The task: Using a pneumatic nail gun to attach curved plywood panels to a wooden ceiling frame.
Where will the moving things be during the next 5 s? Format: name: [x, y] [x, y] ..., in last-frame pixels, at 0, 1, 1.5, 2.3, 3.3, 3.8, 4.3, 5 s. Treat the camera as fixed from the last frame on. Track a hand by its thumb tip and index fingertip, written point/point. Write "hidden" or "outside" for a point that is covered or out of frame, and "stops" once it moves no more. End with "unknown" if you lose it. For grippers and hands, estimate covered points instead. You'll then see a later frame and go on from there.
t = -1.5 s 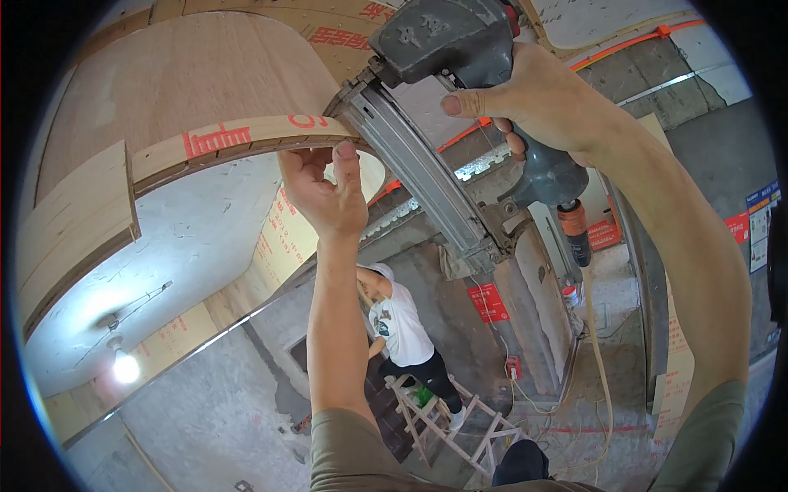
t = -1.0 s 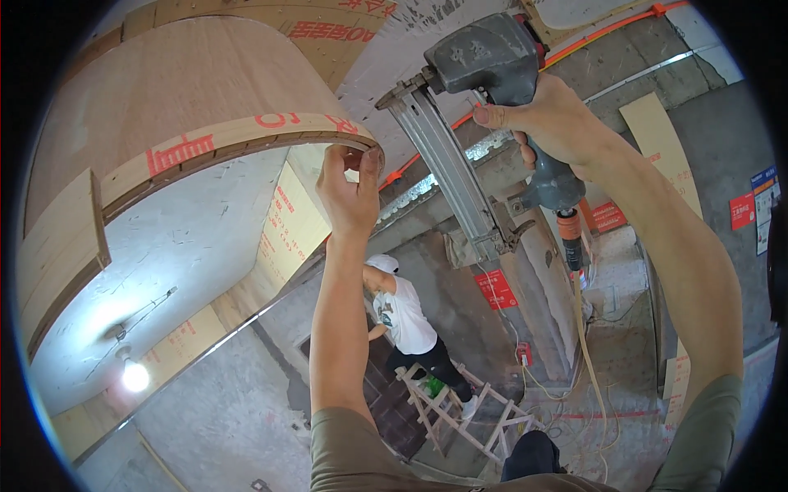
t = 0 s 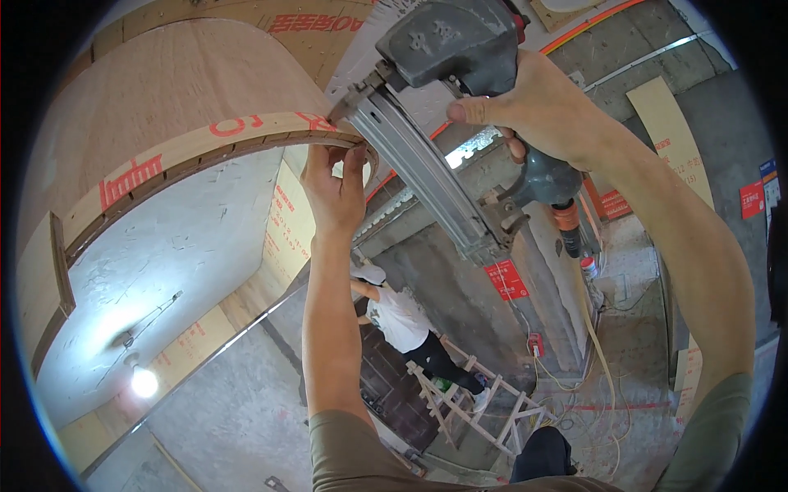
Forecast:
grey pneumatic nail gun: [458, 105] [457, 91] [453, 96] [447, 100] [489, 133] [545, 193] [468, 135] [477, 145]
left hand: [353, 141]/[344, 132] [367, 125]/[347, 130] [358, 140]/[354, 153] [371, 141]/[359, 139] [371, 148]/[351, 157] [382, 189]/[356, 190] [360, 152]/[353, 147] [357, 181]/[344, 176]
right hand: [451, 113]/[477, 114] [452, 117]/[482, 109] [449, 121]/[476, 113] [441, 128]/[470, 126] [476, 139]/[498, 144] [529, 183]/[547, 197] [455, 140]/[480, 149] [467, 153]/[487, 156]

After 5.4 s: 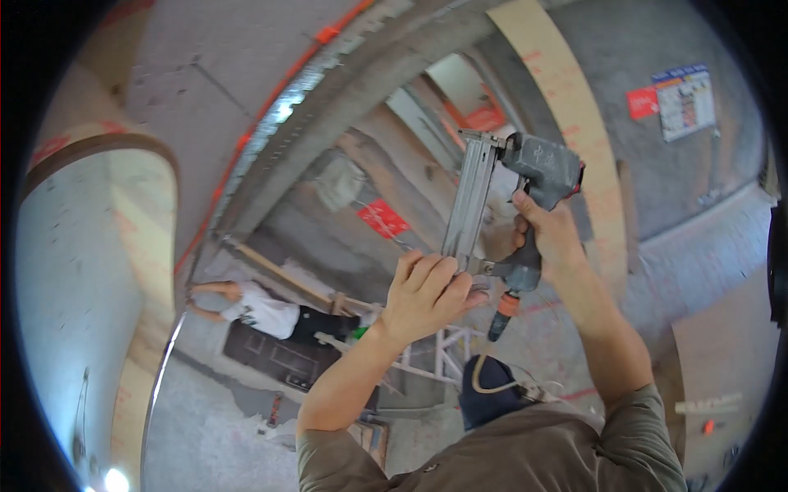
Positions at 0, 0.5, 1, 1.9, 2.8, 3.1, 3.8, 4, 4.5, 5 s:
grey pneumatic nail gun: [515, 203] [592, 262] [598, 283] hidden hidden hidden [561, 323] [563, 328] [561, 332] [557, 313]
silver strip of nails: hidden hidden hidden hidden [545, 454] [512, 391] [540, 311] [538, 319] hidden hidden
left hand: [476, 299]/[465, 280] [536, 318]/[533, 307] [507, 360]/[505, 357] [541, 491]/[539, 491] [538, 461]/[536, 461] [512, 392]/[512, 394] [535, 321]/[530, 325] [539, 321]/[532, 325] [507, 359]/[512, 357] [484, 322]/[476, 311]
right hand: [513, 192]/[521, 209] [596, 245]/[593, 258] [587, 307]/[584, 297] unknown

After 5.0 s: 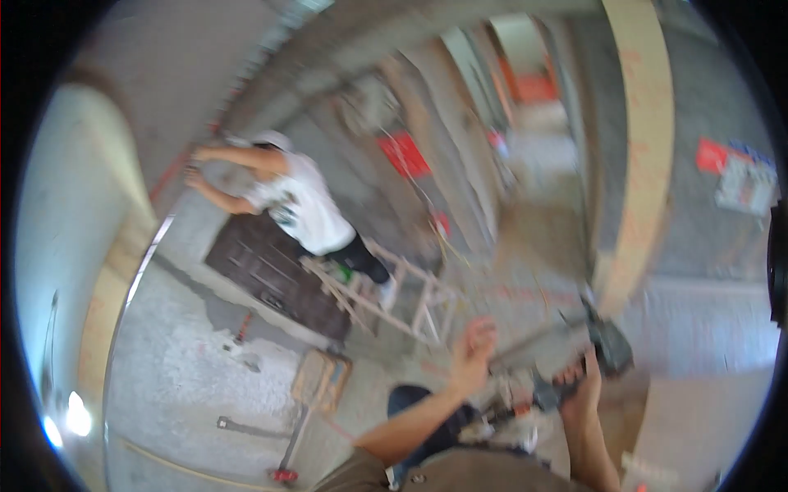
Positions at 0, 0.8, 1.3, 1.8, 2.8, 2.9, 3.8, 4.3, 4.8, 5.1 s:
grey pneumatic nail gun: [579, 359] [664, 306] hidden hidden hidden hidden hidden hidden hidden hidden
right hand: [585, 346]/[579, 367] [656, 298]/[670, 285] unknown

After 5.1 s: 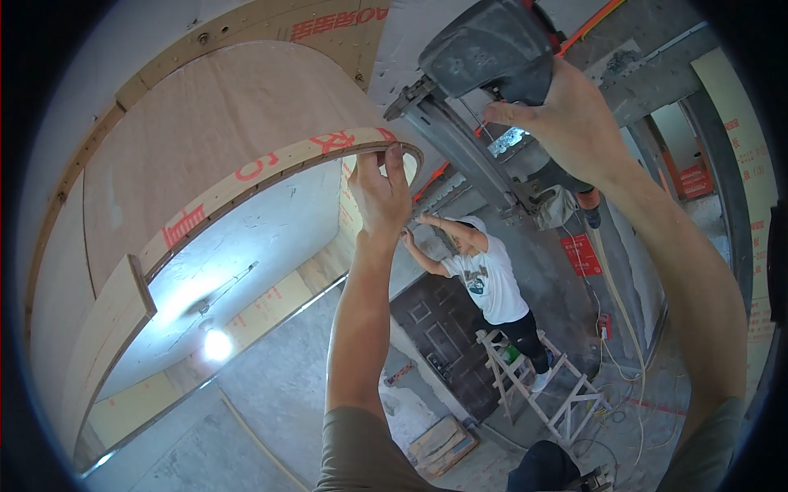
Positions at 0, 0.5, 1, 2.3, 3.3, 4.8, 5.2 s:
grey pneumatic nail gun: [499, 101] [456, 97] [453, 95] [483, 118] [492, 110] [493, 126] [492, 125]
left hand: [393, 145]/[387, 143] [385, 144]/[384, 138] [382, 147]/[381, 143] [401, 151]/[401, 150] [408, 150]/[404, 148] [411, 154]/[408, 152] [414, 152]/[411, 152]
right hand: [491, 116]/[520, 80] [463, 119]/[490, 76] [461, 119]/[485, 72] [485, 132]/[501, 93] [479, 117]/[510, 116] [485, 135]/[511, 129] [487, 135]/[514, 133]

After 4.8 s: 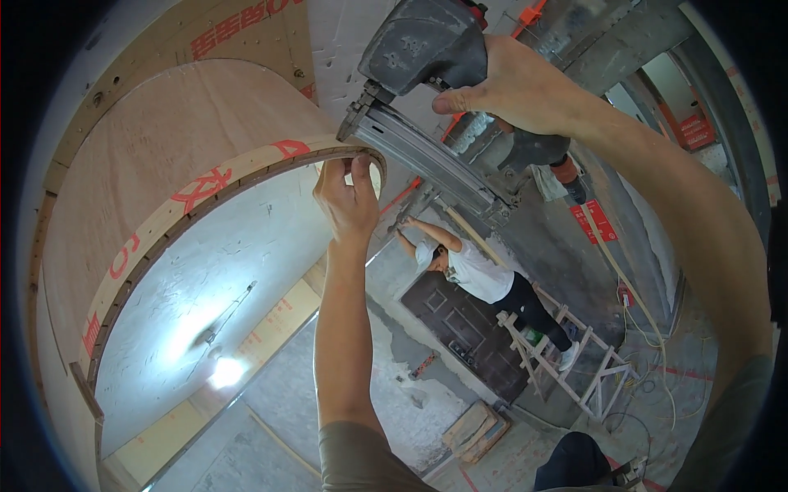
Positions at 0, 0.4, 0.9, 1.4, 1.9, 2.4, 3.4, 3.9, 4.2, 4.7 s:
grey pneumatic nail gun: [446, 96] [446, 95] [462, 113] [450, 119] [443, 117] [448, 122] [437, 116] [461, 141] [460, 140] [445, 145]
left hand: [357, 153]/[357, 150] [361, 150]/[361, 149] [371, 156]/[363, 157] [374, 158]/[366, 158] [370, 157]/[365, 162] [372, 157]/[370, 163] [367, 153]/[369, 156] [367, 128]/[358, 167] [367, 149]/[356, 179] [361, 156]/[345, 172]
right hand: [435, 110]/[475, 95] [439, 110]/[480, 100] [450, 121]/[473, 111] [443, 130]/[473, 121] [439, 127]/[469, 121] [444, 131]/[468, 127] [431, 123]/[463, 124] [452, 144]/[467, 136] [453, 146]/[468, 142] [441, 153]/[456, 149]

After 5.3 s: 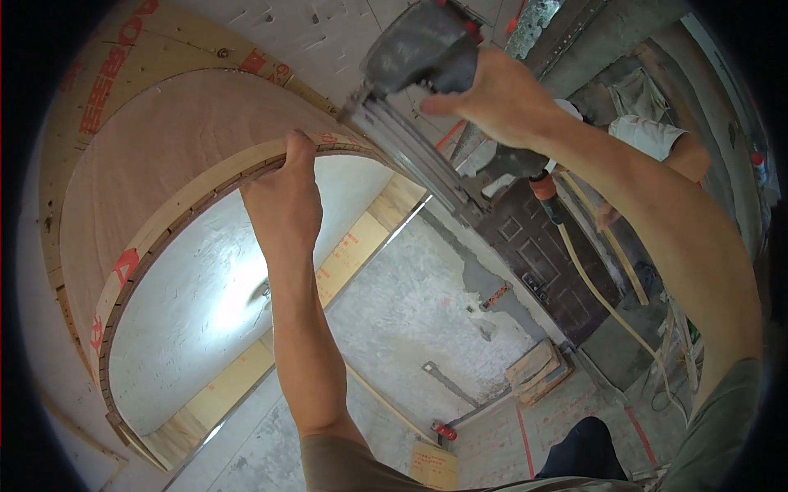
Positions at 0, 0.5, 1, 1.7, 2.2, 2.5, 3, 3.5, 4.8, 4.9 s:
grey pneumatic nail gun: [441, 105] [449, 112] [434, 65] [400, 67] [392, 73] [418, 80] [414, 79] [514, 75] [356, 28] [374, 43]
left hand: [298, 141]/[300, 157] [314, 128]/[324, 156] [317, 130]/[334, 160] [326, 120]/[338, 138] [324, 118]/[337, 135] [323, 120]/[333, 140] [330, 120]/[334, 129] [313, 140]/[305, 157] [314, 135]/[272, 135] [313, 135]/[272, 133]
right hand: [428, 114]/[464, 98] [435, 118]/[454, 94] [413, 69]/[450, 45] [382, 84]/[432, 71] [374, 81]/[431, 72] [402, 91]/[444, 82] [397, 101]/[436, 89] [488, 74]/[542, 81] [324, 34]/[381, 5] [347, 56]/[402, 21]

